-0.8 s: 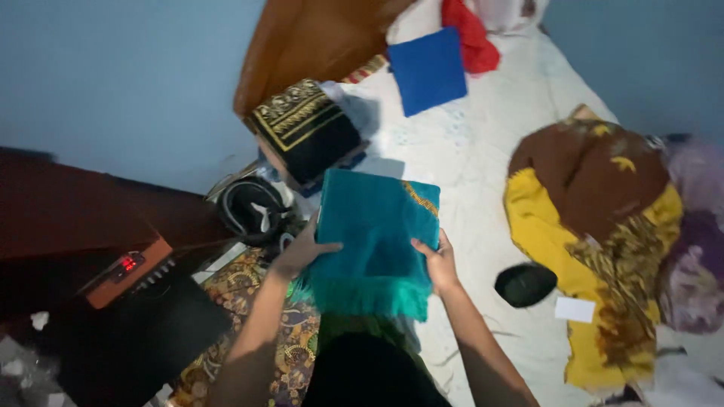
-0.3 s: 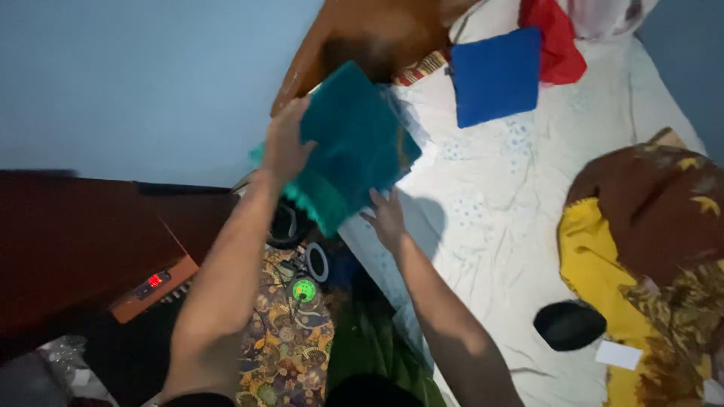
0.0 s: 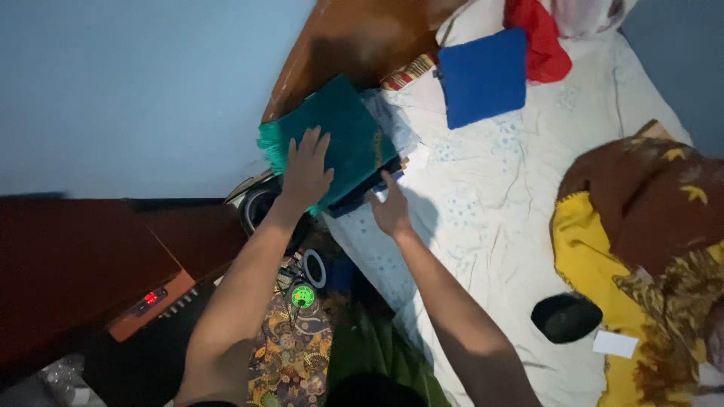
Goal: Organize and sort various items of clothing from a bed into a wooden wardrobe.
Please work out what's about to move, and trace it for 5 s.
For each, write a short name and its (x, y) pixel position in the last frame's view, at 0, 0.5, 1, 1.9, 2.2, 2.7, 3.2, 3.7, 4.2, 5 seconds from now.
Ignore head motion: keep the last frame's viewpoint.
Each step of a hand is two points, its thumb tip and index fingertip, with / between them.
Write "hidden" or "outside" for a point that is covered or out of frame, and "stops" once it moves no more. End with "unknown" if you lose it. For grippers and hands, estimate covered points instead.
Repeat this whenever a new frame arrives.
left hand: (331, 166)/(327, 132) (426, 184)/(429, 141) (597, 361)/(643, 333) outside outside outside outside outside outside outside
right hand: (369, 192)/(384, 171) (481, 201)/(523, 171) (653, 395)/(721, 405) outside outside outside outside outside outside outside

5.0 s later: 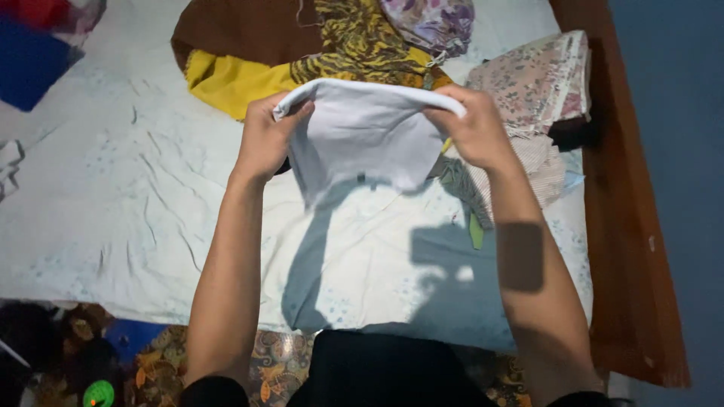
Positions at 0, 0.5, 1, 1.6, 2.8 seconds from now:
white folded cloth: (365, 136) (353, 189) (340, 188) (344, 220) (344, 220)
left hand: (313, 110)/(312, 115) (296, 137)/(301, 141) (286, 233)/(295, 227) (355, 256)/(342, 231) (360, 245)/(345, 226)
right hand: (426, 120)/(427, 113) (410, 152)/(410, 151) (387, 232)/(388, 227) (355, 259)/(348, 238) (353, 244)/(349, 216)

